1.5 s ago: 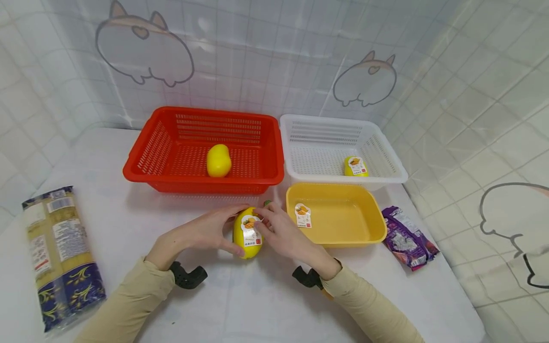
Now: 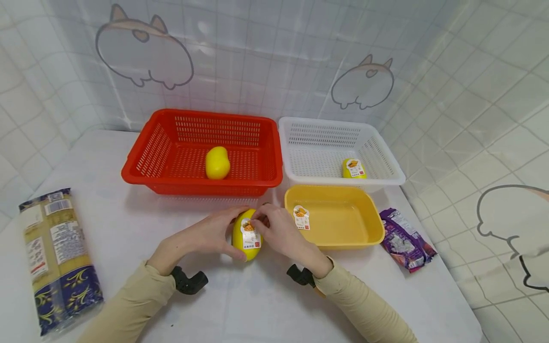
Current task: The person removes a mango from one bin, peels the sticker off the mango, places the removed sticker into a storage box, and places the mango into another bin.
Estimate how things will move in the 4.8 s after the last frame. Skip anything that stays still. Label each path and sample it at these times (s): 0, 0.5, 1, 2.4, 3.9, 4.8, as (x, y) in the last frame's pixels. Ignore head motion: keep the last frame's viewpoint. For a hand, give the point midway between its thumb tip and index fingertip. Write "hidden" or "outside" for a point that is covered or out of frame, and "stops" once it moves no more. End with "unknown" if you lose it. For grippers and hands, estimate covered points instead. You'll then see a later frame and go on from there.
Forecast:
white fruit label sticker: (250, 234) (250, 232) (250, 233) (263, 220) (293, 207) (308, 207)
right hand: (243, 224) (243, 221) (242, 223) (257, 210) (290, 201) (304, 203)

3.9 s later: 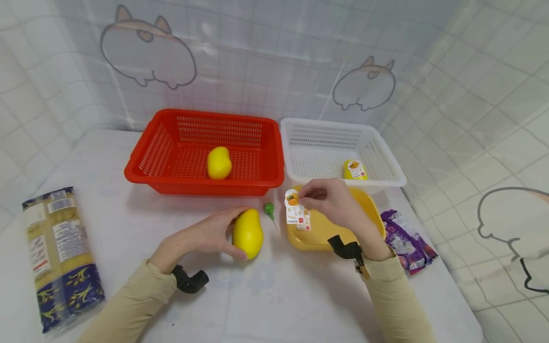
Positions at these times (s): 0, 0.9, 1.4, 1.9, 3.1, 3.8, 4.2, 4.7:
white fruit label sticker: (294, 208) (309, 207) (314, 207) (318, 208) (324, 215) (325, 220) stops
right hand: (292, 201) (306, 204) (311, 204) (315, 206) (321, 214) (320, 219) stops

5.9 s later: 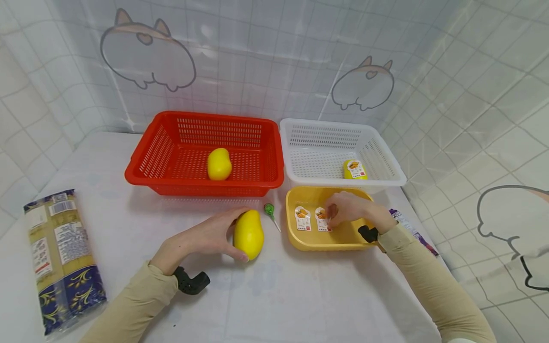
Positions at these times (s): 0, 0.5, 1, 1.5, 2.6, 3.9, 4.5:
right hand: (321, 224) (325, 223) (325, 222) (326, 221) (304, 216) (251, 217) (245, 222)

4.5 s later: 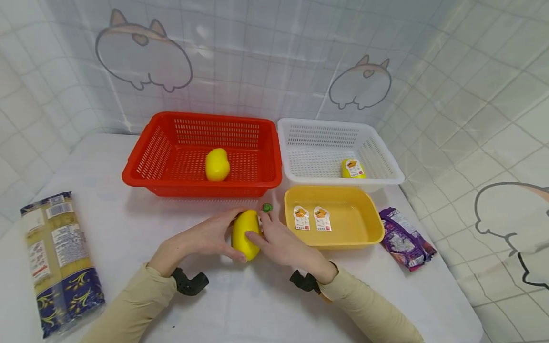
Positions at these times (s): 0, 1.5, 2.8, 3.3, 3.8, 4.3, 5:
left hand: (243, 235) (233, 226) (175, 173) (130, 160) (126, 163) stops
right hand: (243, 222) (241, 223) (239, 222) (238, 223) (236, 224) (232, 226) (229, 226)

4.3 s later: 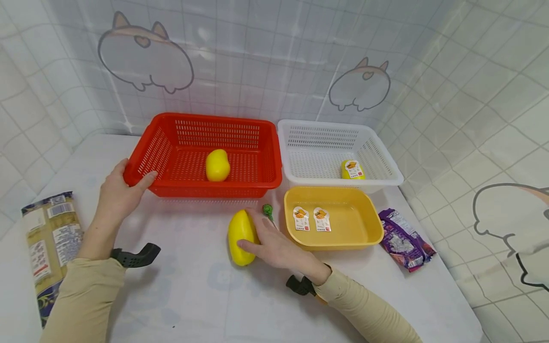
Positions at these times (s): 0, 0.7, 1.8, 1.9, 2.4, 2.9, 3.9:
yellow mango: (243, 238) (239, 236) (239, 222) (239, 219) (241, 212) (241, 208) (243, 180)
right hand: (233, 226) (229, 226) (230, 208) (231, 206) (232, 199) (233, 195) (235, 167)

